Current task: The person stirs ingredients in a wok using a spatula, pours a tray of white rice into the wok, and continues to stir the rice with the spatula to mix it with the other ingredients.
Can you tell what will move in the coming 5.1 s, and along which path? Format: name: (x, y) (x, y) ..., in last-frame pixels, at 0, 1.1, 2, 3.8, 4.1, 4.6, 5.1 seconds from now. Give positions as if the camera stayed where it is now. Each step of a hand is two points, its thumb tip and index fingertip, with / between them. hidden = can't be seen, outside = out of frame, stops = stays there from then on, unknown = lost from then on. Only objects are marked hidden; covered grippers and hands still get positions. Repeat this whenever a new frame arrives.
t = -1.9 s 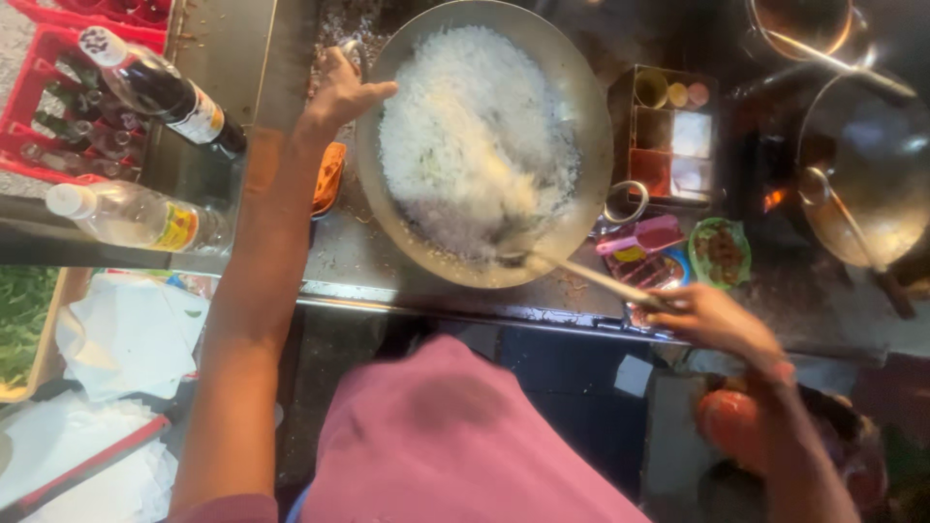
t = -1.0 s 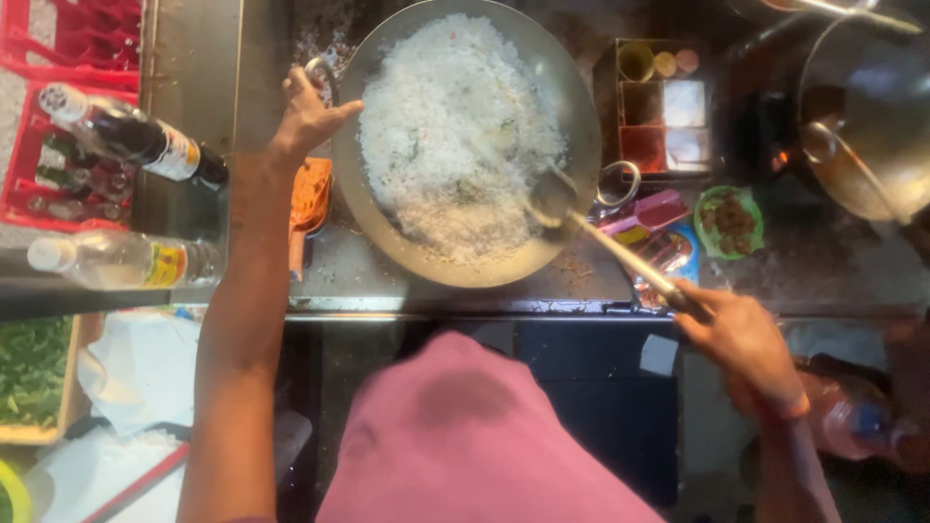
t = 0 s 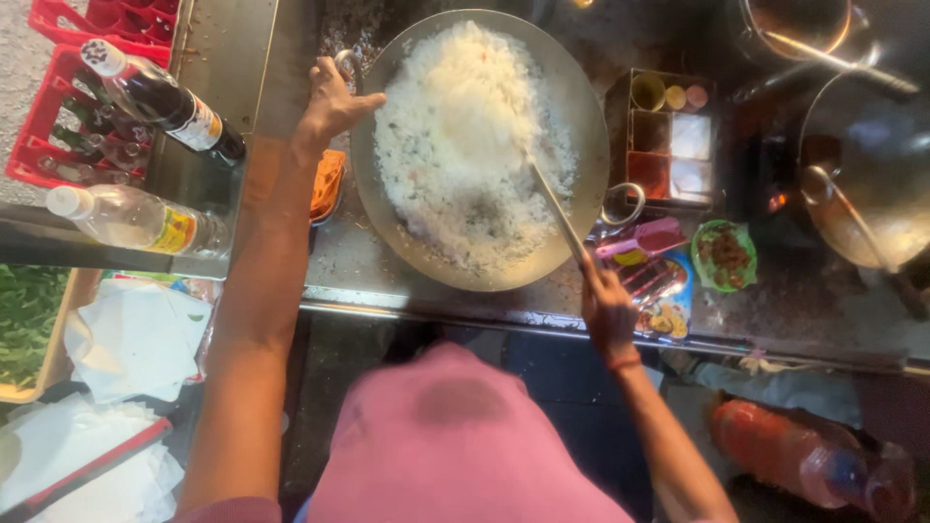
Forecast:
long metal spatula with wooden handle: (552, 203) (505, 206) (542, 263) (552, 231) (588, 231) (560, 183) (519, 200)
left hand: (380, 99)/(335, 66) (384, 93)/(345, 53) (368, 81)/(336, 60) (374, 97)/(338, 71) (374, 93)/(336, 66) (380, 105)/(337, 73) (372, 101)/(334, 74)
right hand: (587, 279)/(586, 253) (523, 252)/(525, 231) (593, 304)/(587, 291) (583, 304)/(580, 278) (640, 318)/(641, 288) (605, 258)/(599, 235) (544, 265)/(547, 236)

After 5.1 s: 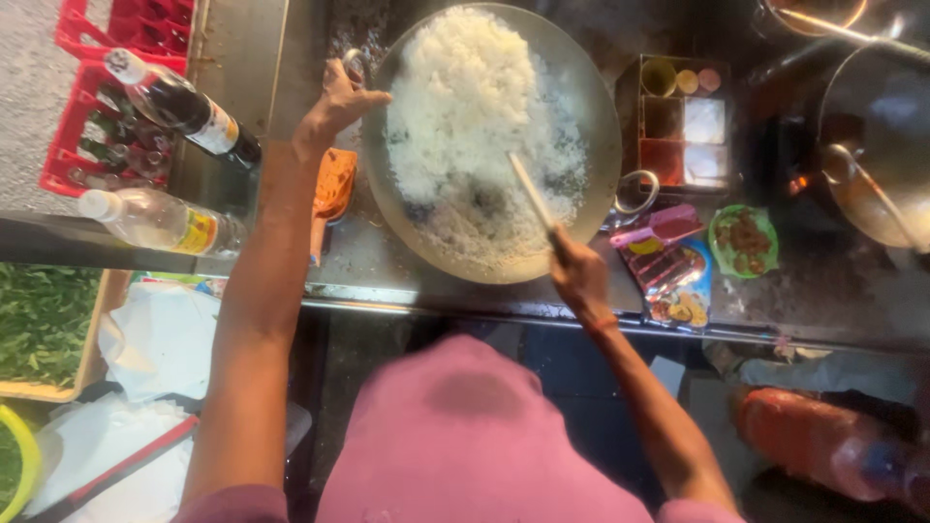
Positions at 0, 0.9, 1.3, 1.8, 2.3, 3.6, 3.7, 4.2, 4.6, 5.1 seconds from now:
long metal spatula with wooden handle: (529, 189) (567, 86) (540, 174) (599, 158) (656, 221) (549, 175) (575, 183) (545, 192) (602, 234) (577, 182)
white rice with vegetables: (477, 123) (483, 142) (491, 167) (490, 153) (494, 150) (484, 132) (482, 133) (482, 141) (480, 138) (476, 132)
left hand: (382, 97)/(346, 74) (387, 98)/(352, 76) (382, 91)/(348, 77) (384, 89)/(350, 71) (377, 95)/(346, 74) (388, 88)/(354, 65) (380, 87)/(350, 65) (339, 77)/(345, 88) (386, 90)/(348, 68) (382, 92)/(345, 70)
right hand: (555, 253)/(557, 223) (634, 133)/(631, 114) (627, 180)/(605, 163) (665, 205)/(661, 196) (716, 253)/(708, 239) (587, 238)/(585, 215) (628, 255)/(621, 231) (569, 252)/(572, 227) (648, 314)/(653, 281) (630, 262)/(632, 228)

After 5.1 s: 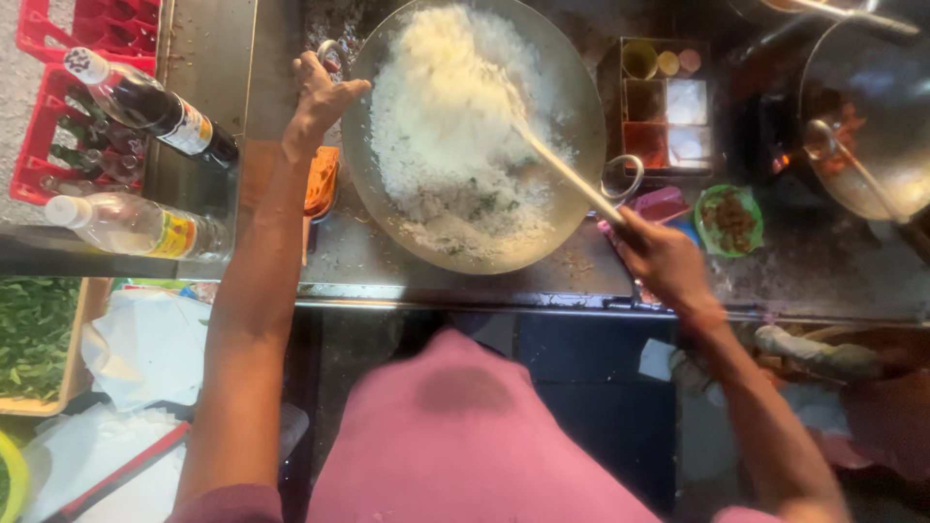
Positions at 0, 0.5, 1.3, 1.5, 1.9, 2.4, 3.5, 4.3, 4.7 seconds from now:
long metal spatula with wooden handle: (564, 170) (515, 185) (519, 192) (542, 272) (560, 210) (551, 164) (602, 206) (512, 172) (572, 156)
white rice with vegetables: (461, 123) (452, 126) (475, 126) (476, 124) (475, 124) (464, 126) (451, 136) (462, 160) (474, 161)
left hand: (363, 86)/(324, 66) (363, 95)/(318, 68) (363, 87)/(318, 61) (362, 90)/(322, 68) (361, 92)/(323, 71) (336, 93)/(342, 84) (351, 87)/(312, 66) (363, 91)/(320, 69) (368, 89)/(327, 69)
right hand: (620, 248)/(620, 214) (542, 250)/(545, 223) (554, 247)/(557, 230) (609, 311)/(598, 293) (609, 274)/(608, 244) (598, 233)/(595, 213) (637, 278)/(645, 242) (597, 179)/(573, 167) (629, 190)/(626, 176)

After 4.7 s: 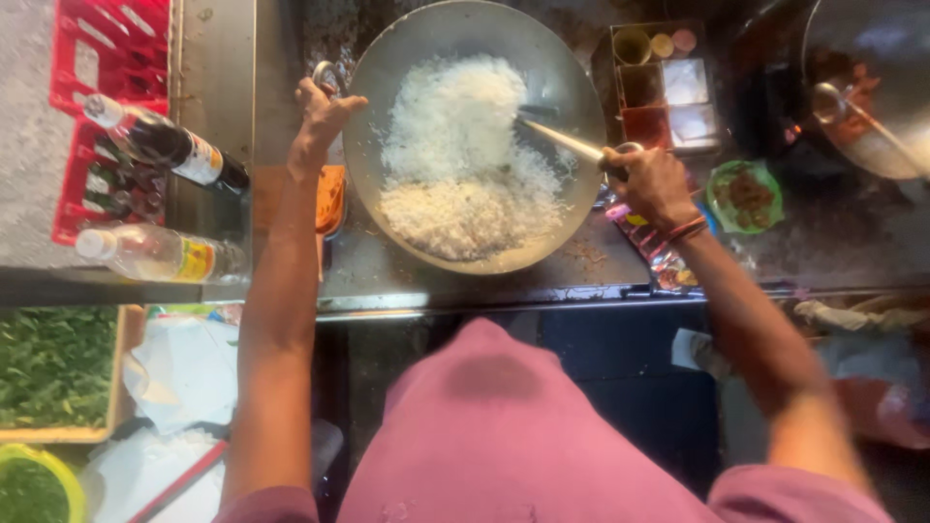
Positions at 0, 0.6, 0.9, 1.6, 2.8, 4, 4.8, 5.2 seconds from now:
long metal spatula with wooden handle: (564, 141) (636, 177) (536, 197) (597, 249) (540, 198) (586, 201) (582, 153) (565, 160)
white rice with vegetables: (469, 157) (467, 150) (462, 141) (463, 135) (471, 133) (472, 136) (455, 153) (443, 162)
left hand: (365, 103)/(326, 89) (364, 110)/(326, 94) (365, 111)/(326, 93) (364, 114)/(328, 88) (372, 123)/(337, 96) (369, 111)/(339, 91) (335, 136)/(343, 155) (343, 178)/(354, 194)
right hand: (624, 167)/(619, 155) (697, 194)/(693, 183) (579, 227)/(578, 205) (637, 278)/(632, 258) (572, 242)/(572, 232) (594, 292)/(611, 265) (590, 249)/(612, 233) (599, 247)/(611, 239)

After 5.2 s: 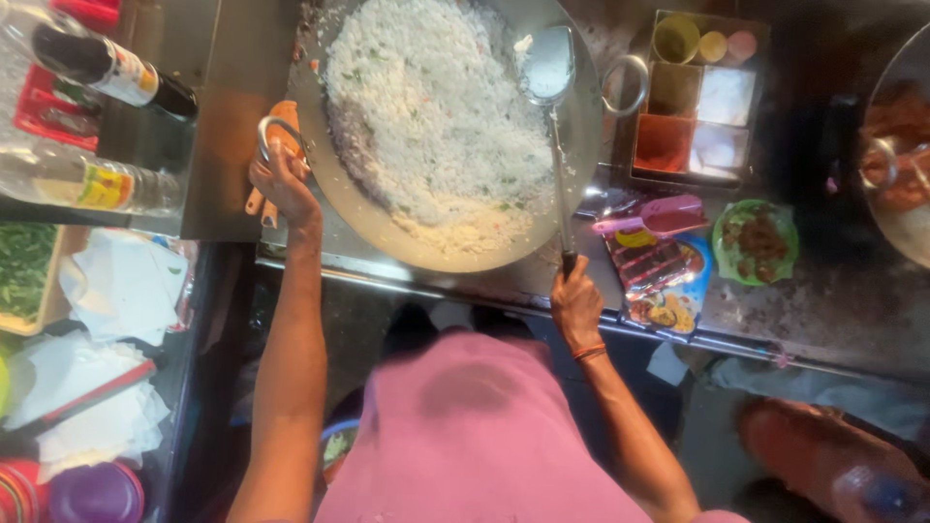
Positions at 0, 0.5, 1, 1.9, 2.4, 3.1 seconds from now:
large metal wok with ring handles: (446, 116) (476, 110) (459, 120) (461, 141) (455, 119) (449, 120)
long metal spatula with wooden handle: (558, 157) (559, 157) (556, 175) (581, 226) (571, 248) (571, 248)
white rice with vegetables: (436, 119) (449, 111) (434, 100) (449, 130) (445, 114) (445, 114)
small seasoning spoon: (716, 164) (716, 164) (716, 164) (716, 164) (717, 176) (717, 120)
left hand: (273, 141)/(285, 161) (290, 123)/(295, 139) (276, 133)/(281, 149) (278, 139)/(282, 149) (295, 141)/(290, 141) (309, 143)/(272, 124)
right hand: (561, 269)/(577, 263) (560, 271)/(574, 262) (562, 276)/(584, 254) (630, 295)/(635, 275) (723, 177)/(765, 170) (738, 130)/(732, 127)

